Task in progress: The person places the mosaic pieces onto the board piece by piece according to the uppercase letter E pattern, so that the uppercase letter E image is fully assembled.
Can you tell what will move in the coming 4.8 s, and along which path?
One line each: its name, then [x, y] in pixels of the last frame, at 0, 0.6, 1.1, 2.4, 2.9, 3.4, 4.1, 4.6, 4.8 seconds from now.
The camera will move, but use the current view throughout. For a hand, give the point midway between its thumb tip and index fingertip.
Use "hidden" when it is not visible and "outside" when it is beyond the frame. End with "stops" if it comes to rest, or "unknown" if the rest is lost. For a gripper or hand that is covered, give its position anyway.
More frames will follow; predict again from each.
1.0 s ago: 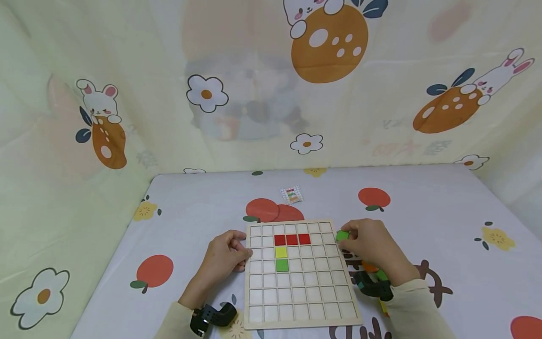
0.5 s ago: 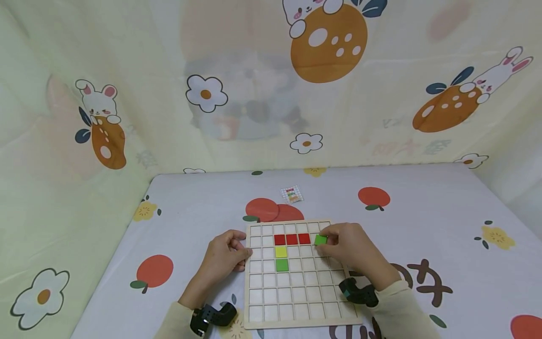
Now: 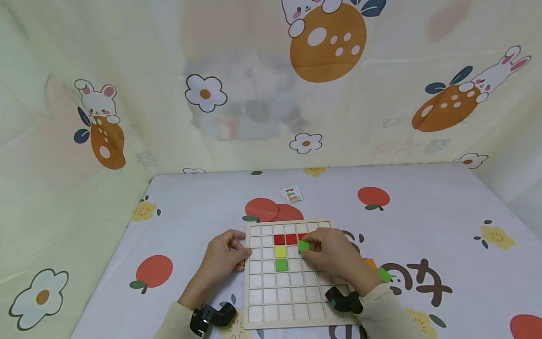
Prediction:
green square tile: [304, 246] [294, 244] [292, 243] [295, 265] stops
green square tile: [384, 275] [384, 275] [384, 275] [384, 275] [384, 275] [384, 275] [382, 275] [368, 271] [347, 268]
right hand: [310, 245] [300, 243] [298, 244] [301, 260] [333, 248] [376, 272] [382, 273] [369, 272] [350, 270]

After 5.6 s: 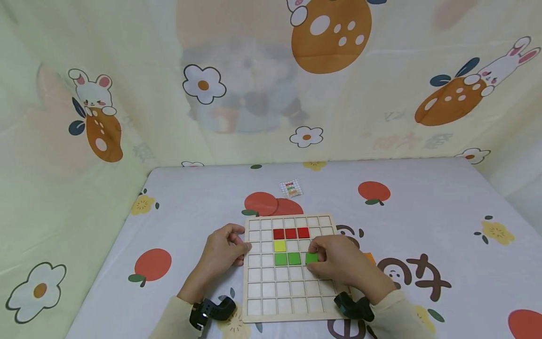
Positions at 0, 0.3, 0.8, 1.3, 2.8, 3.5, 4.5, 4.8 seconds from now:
yellow square tile: [387, 299] [387, 299] [387, 299] [387, 299] [387, 299] [388, 296] [314, 268] [297, 269]
right hand: [319, 258] [316, 258] [314, 257] [314, 257] [383, 280] [383, 291] [321, 269] [305, 270]

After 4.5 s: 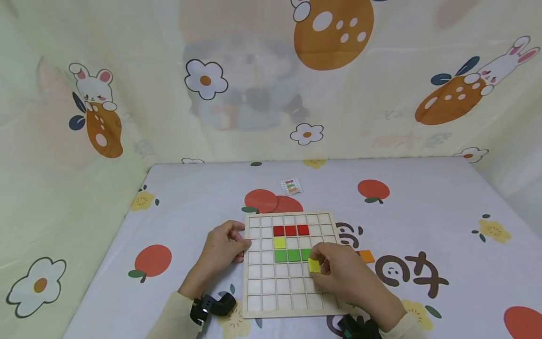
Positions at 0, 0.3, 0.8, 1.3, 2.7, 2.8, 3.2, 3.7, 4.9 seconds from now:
yellow square tile: [314, 266] [297, 266] [286, 267] [283, 268] stops
right hand: [321, 266] [304, 267] [292, 268] [289, 269] [297, 263] [309, 258] [363, 251] [369, 254] [364, 252]

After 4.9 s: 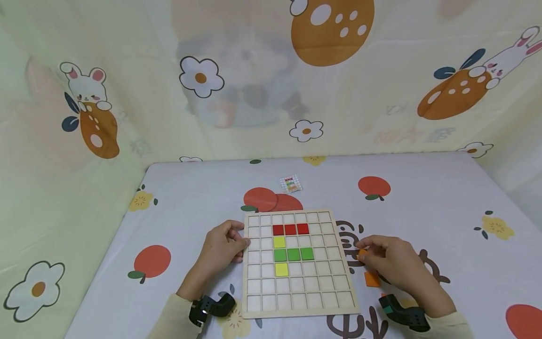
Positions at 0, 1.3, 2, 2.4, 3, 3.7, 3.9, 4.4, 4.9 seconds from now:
orange square tile: [363, 254] [357, 257] [299, 270] [287, 276] [283, 280] stops
right hand: [364, 250] [360, 257] [307, 268] [295, 274] [290, 278] [291, 281] [291, 282] [294, 282] [296, 280]

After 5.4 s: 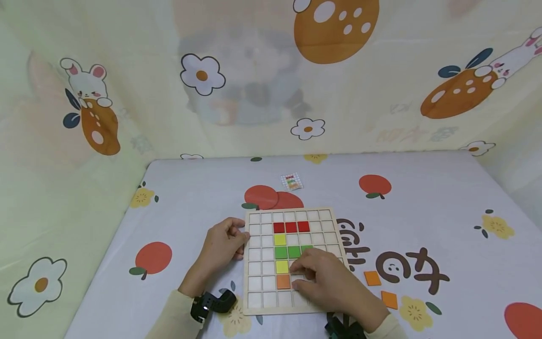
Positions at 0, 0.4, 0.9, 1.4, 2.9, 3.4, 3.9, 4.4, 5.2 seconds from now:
orange square tile: [373, 278] [372, 277] [370, 276] [370, 277] [349, 268] [307, 276] [300, 279] stops
right hand: [301, 274] [355, 266] [371, 274] [370, 276] [352, 269] [316, 276] [309, 280] [307, 280] [338, 278]

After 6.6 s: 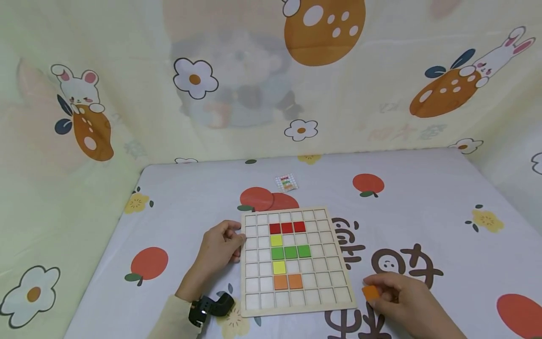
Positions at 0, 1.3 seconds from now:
orange square tile: [371, 293] [318, 276]
right hand: [371, 288] [324, 276]

